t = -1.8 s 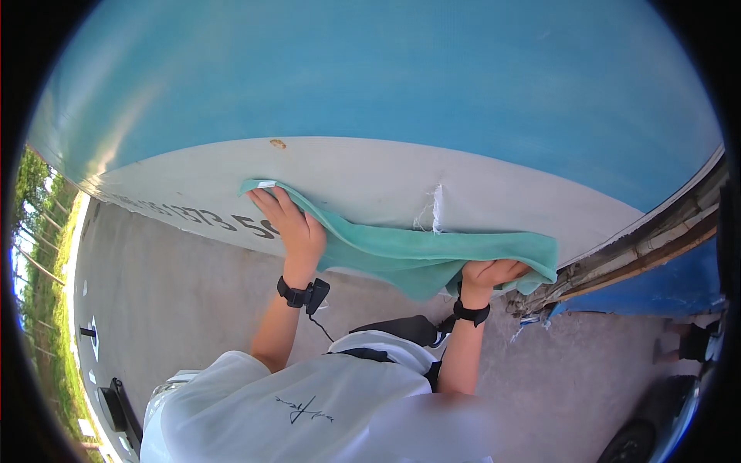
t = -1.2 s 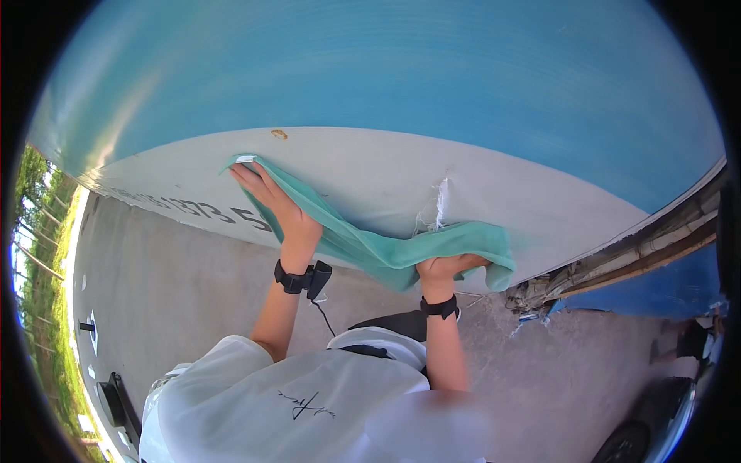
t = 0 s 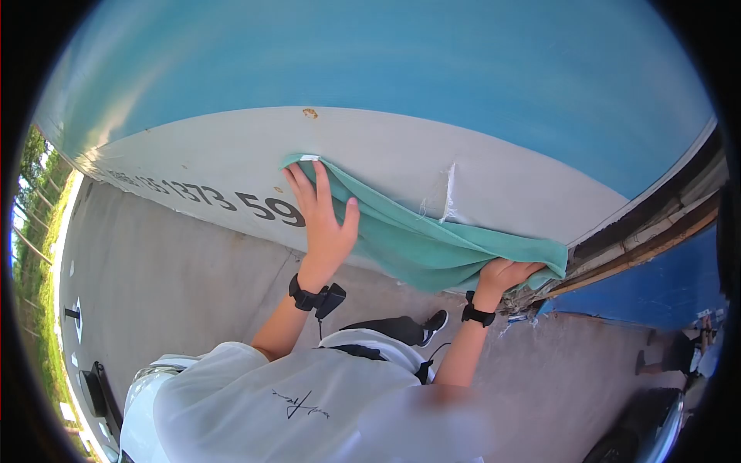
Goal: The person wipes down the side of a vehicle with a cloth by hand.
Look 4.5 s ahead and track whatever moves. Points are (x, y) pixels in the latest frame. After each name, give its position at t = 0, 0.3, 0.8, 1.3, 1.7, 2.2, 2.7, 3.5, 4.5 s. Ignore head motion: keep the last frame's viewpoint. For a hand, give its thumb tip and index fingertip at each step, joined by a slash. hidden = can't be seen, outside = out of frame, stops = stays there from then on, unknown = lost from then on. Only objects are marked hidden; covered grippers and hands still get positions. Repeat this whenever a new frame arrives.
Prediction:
green cleaning cloth: (423, 243) (437, 255) (365, 217) (385, 235) (404, 243) (365, 220) (409, 239) (368, 218) (373, 216)
left hand: (349, 200)/(316, 159) (383, 206)/(347, 164) (354, 190)/(322, 148) (356, 191)/(318, 145) (361, 191)/(318, 145) (358, 189)/(317, 146) (360, 190)/(319, 148) (354, 187)/(318, 149) (361, 183)/(315, 146)
right hand: (510, 244)/(545, 241) (510, 255)/(541, 242) (381, 226)/(386, 209) (440, 229)/(451, 212) (466, 234)/(496, 224) (390, 231)/(387, 217) (487, 228)/(508, 213) (391, 217)/(391, 193) (403, 212)/(417, 184)

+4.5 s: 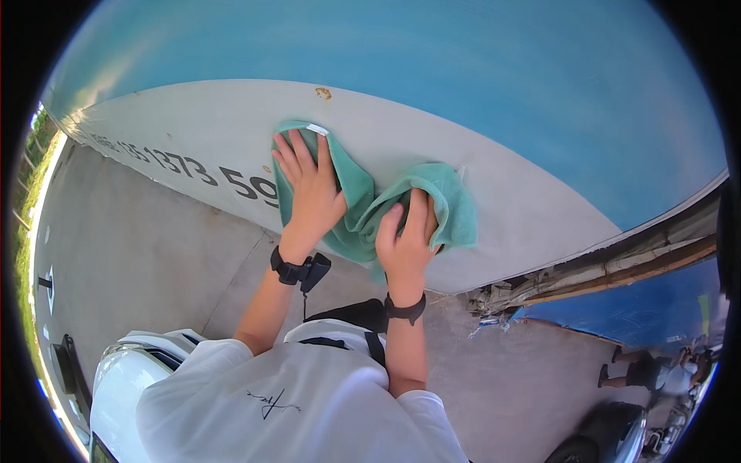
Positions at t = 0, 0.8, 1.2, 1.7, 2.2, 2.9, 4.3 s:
green cleaning cloth: (368, 211) (327, 214) (322, 211) (335, 220) (338, 224) (342, 217) (321, 212)
left hand: (357, 174)/(316, 129) (307, 148)/(248, 120) (290, 154)/(236, 124) (306, 166)/(269, 141) (309, 172)/(281, 150) (307, 172)/(282, 148) (295, 160)/(253, 114)
right hand: (400, 210)/(419, 185) (391, 219)/(415, 185) (439, 222)/(479, 199) (435, 238)/(469, 229) (431, 246)/(467, 242) (463, 218)/(511, 195) (402, 251)/(430, 224)

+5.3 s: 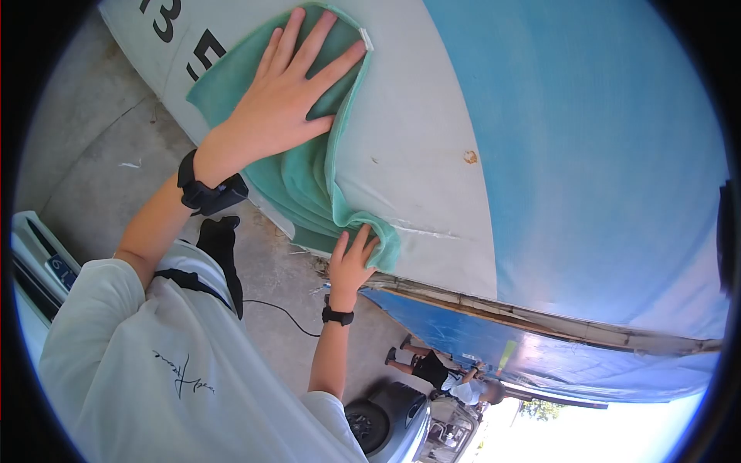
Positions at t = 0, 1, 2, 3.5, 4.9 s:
green cleaning cloth: (301, 171) (307, 174) (299, 176) (317, 171) (302, 165)
right hand: (343, 235)/(369, 223) (382, 231)/(417, 225) (364, 229)/(397, 224) (401, 234)/(434, 226) (367, 208)/(382, 195)

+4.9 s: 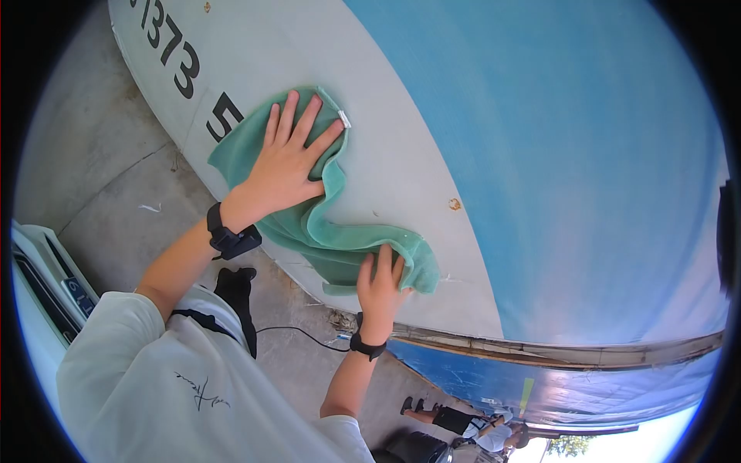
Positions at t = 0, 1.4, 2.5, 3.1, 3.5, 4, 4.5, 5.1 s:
green cleaning cloth: (310, 218) (331, 236) (327, 211) (315, 223) (308, 220) (308, 229) (323, 226) (321, 226)
left hand: (331, 173)/(344, 122) (331, 181)/(345, 128) (335, 161)/(304, 84) (340, 168)/(313, 89) (333, 179)/(326, 98) (334, 184)/(341, 121) stops
right hand: (370, 256)/(383, 244) (461, 301)/(477, 293) (408, 285)/(439, 287) (398, 283)/(417, 285) (388, 276)/(388, 280) (389, 270)/(397, 274) (439, 289)/(445, 292) (442, 288)/(446, 289)

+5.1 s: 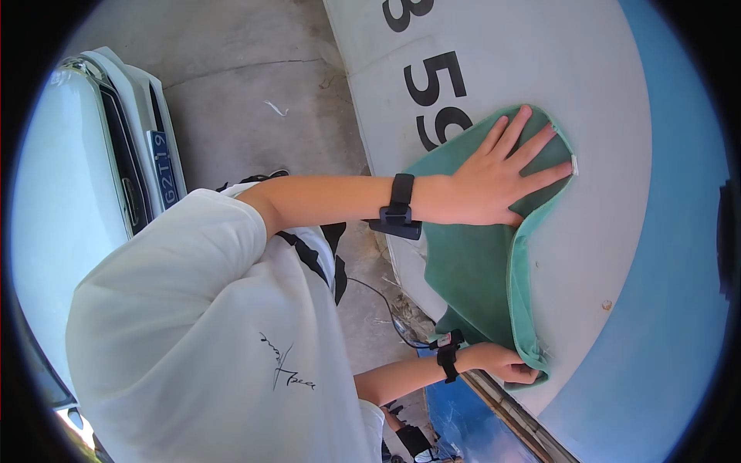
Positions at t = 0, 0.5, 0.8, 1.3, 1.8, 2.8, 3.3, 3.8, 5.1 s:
green cleaning cloth: (480, 245) (481, 250) (465, 240) (480, 252) (488, 251) (472, 241) (467, 236) (461, 231) (484, 247)
right hand: (535, 358)/(533, 358) (538, 367)/(535, 364) (494, 307)/(494, 311) (542, 351)/(542, 353) (536, 364)/(537, 360) (519, 334)/(518, 334) (500, 317)/(503, 317) (508, 304)/(504, 304) (541, 362)/(524, 368)

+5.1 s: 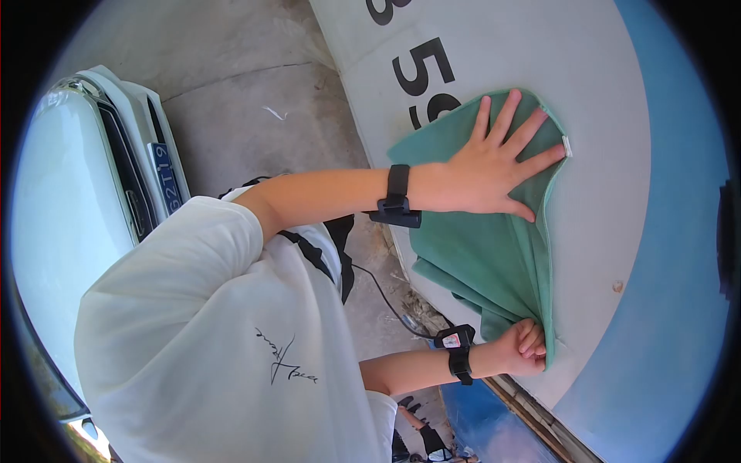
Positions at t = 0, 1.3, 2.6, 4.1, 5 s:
green cleaning cloth: (486, 231) (481, 227) (495, 218) (481, 201) (482, 196)
left hand: (521, 219)/(563, 157) (525, 213)/(562, 157) (534, 193)/(575, 140) (534, 185)/(580, 132) (527, 174)/(574, 121)
right hand: (554, 349)/(536, 357) (548, 338)/(529, 322) (560, 343)/(539, 322) (525, 304)/(503, 288) (535, 314)/(516, 296)

